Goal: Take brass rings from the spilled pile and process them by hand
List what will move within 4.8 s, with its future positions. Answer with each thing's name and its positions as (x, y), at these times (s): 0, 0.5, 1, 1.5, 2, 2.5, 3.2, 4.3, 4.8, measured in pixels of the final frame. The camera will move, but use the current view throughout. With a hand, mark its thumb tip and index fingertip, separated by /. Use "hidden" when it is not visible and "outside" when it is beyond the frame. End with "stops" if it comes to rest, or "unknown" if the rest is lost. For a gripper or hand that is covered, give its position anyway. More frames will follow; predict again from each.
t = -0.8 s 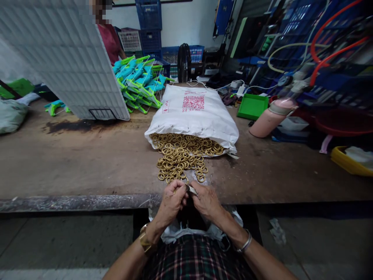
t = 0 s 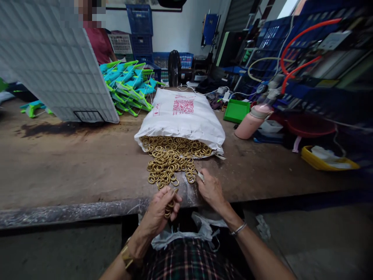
small white-handled knife: (200, 176) (196, 177) (197, 177) (191, 181) (187, 188) (188, 190) (191, 189) (183, 190) (177, 180)
handful of brass rings: (170, 208) (167, 199) (171, 191) (171, 195) (173, 203) (175, 209) (178, 209) (180, 220) (162, 219)
left hand: (175, 190)/(176, 197) (172, 186)/(174, 187) (182, 187)/(182, 185) (181, 192)/(183, 190) (175, 194)/(176, 201) (179, 198)/(179, 203) (180, 199)/(180, 205) (182, 210)/(182, 219) (169, 203)/(172, 198)
right hand: (198, 177)/(197, 176) (196, 177)/(194, 178) (188, 177)/(187, 179) (180, 184)/(180, 187) (177, 188)/(179, 198) (178, 192)/(181, 199) (182, 190)/(183, 201) (185, 194)/(182, 192) (178, 182)/(178, 180)

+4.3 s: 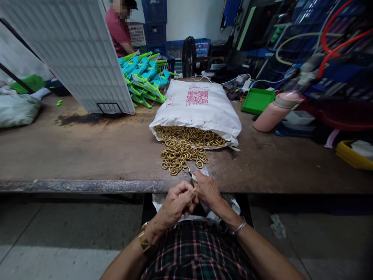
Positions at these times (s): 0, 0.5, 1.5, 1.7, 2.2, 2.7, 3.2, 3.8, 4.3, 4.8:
small white-handled knife: (194, 177) (188, 167) (193, 174) (193, 171) (195, 172) (189, 179) (188, 164) (184, 159) (196, 164) (195, 167)
handful of brass rings: (190, 198) (174, 197) (175, 180) (176, 180) (181, 186) (176, 181) (178, 209) hidden hidden hidden
left hand: (192, 189)/(192, 197) (180, 184)/(183, 181) (185, 175)/(187, 178) (186, 176)/(189, 180) (185, 175)/(184, 181) (185, 178)/(183, 184) (184, 196)/(184, 200) (185, 195)/(185, 198) (182, 171)/(181, 171) (188, 169)/(187, 174)
right hand: (195, 180)/(193, 178) (189, 169)/(189, 167) (185, 172)/(186, 179) (186, 171)/(187, 179) (189, 173)/(189, 179) (193, 181)/(188, 179) (188, 165)/(189, 164) (184, 160)/(184, 158) (191, 161)/(189, 163) (189, 165)/(191, 172)

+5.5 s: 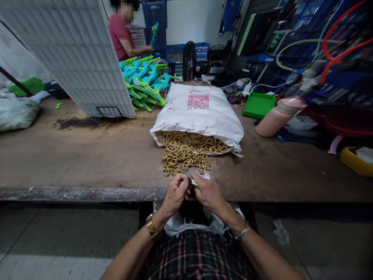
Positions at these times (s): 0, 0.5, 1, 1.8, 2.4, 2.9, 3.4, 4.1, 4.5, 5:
small white-handled knife: (194, 182) (197, 174) (195, 177) (195, 178) (196, 175) (196, 182) (190, 185) (187, 171) (187, 169) (195, 175)
handful of brass rings: (188, 183) (193, 184) (186, 184) (184, 186) (186, 186) (186, 184) (184, 188) (176, 196) (172, 193) (177, 191)
left hand: (190, 178)/(188, 183) (192, 185)/(191, 190) (184, 179)/(186, 184) (185, 182)/(184, 185) (186, 183)/(186, 185) (185, 183)/(184, 186) (184, 182)/(184, 187) (177, 192)/(177, 196) (171, 185)/(173, 186) (180, 176)/(180, 179)
right hand: (197, 185)/(192, 185) (198, 177)/(195, 179) (185, 181)/(188, 188) (188, 176)/(190, 184) (187, 178)/(189, 183) (191, 180)/(189, 185) (193, 188)/(189, 187) (185, 172)/(186, 172) (186, 170)/(186, 171) (188, 174)/(186, 175)

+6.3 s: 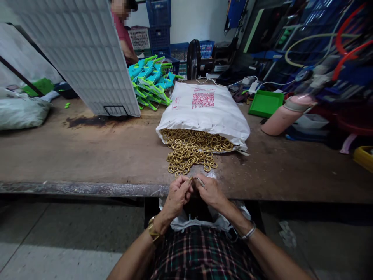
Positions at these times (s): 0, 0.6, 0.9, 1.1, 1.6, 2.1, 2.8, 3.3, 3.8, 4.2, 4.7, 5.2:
small white-handled knife: (200, 182) (193, 183) (196, 175) (194, 179) (190, 184) (195, 176) (183, 165) (200, 167) (197, 172) (198, 172) (199, 171) (196, 174)
handful of brass rings: (189, 184) (188, 188) (185, 188) (184, 187) (183, 188) (190, 194) (175, 196) (178, 180) (184, 184) (185, 181) (185, 184) (183, 184)
left hand: (192, 179)/(190, 186) (189, 181)/(188, 188) (187, 182)/(186, 189) (185, 182)/(184, 188) (185, 181)/(183, 189) (189, 191)/(190, 200) (179, 182)/(181, 186) (180, 171)/(179, 171) (187, 176)/(184, 184) (189, 179)/(189, 176) (190, 182)/(192, 184) (189, 179)/(189, 184)
right hand: (195, 180)/(195, 187) (199, 188)/(193, 185) (200, 180)/(196, 179) (198, 182)/(192, 181) (196, 188)/(189, 184) (199, 180)/(195, 178) (187, 167)/(184, 164) (189, 168)/(193, 173) (187, 174)/(192, 180) (188, 176)/(189, 178) (189, 174)/(190, 179) (188, 175)/(191, 183)

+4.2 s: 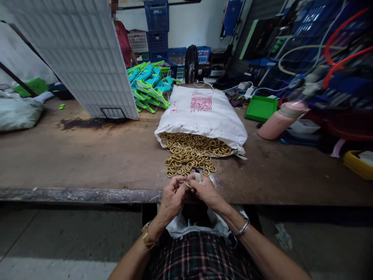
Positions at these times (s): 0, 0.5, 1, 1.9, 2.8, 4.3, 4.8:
small white-handled knife: (198, 177) (199, 176) (196, 179) (191, 187) (209, 171) (190, 169) (202, 173)
handful of brass rings: (185, 186) (184, 189) (182, 190) (182, 188) (180, 201) (177, 200) (183, 190)
left hand: (188, 184)/(188, 181) (189, 187)/(191, 189) (189, 184)/(188, 189) (187, 182)/(185, 189) (184, 185)/(187, 193) (183, 184)/(180, 189) (188, 178)/(186, 180)
right hand: (188, 181)/(188, 183) (188, 179)/(190, 184) (187, 179)/(191, 188) (194, 191)/(189, 191) (207, 173)/(209, 171) (193, 172)/(191, 171) (198, 170)/(195, 172)

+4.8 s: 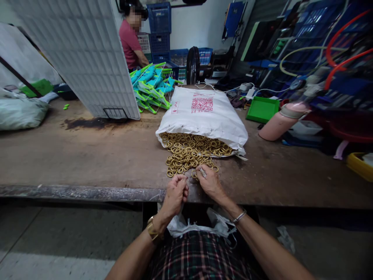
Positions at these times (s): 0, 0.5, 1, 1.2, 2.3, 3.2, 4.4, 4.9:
small white-handled knife: (203, 173) (204, 175) (205, 171) (206, 170) (201, 174) (201, 183) stops
handful of brass rings: (184, 189) (186, 183) (188, 183) (187, 181) (189, 185) (189, 193) (188, 197) (186, 198)
left hand: (188, 177)/(186, 179) (195, 178)/(196, 180) (197, 179)/(199, 180) (192, 176)/(195, 176) (195, 179)/(194, 183) (192, 182)/(190, 187) (191, 181)/(191, 189) (191, 183)/(188, 186)
right hand: (198, 170)/(196, 172) (199, 174)/(195, 172) (198, 171)/(196, 171) (200, 170)/(197, 169) (194, 175)/(196, 180) (199, 183)/(196, 186) (193, 182)/(195, 193) (194, 181)/(194, 186)

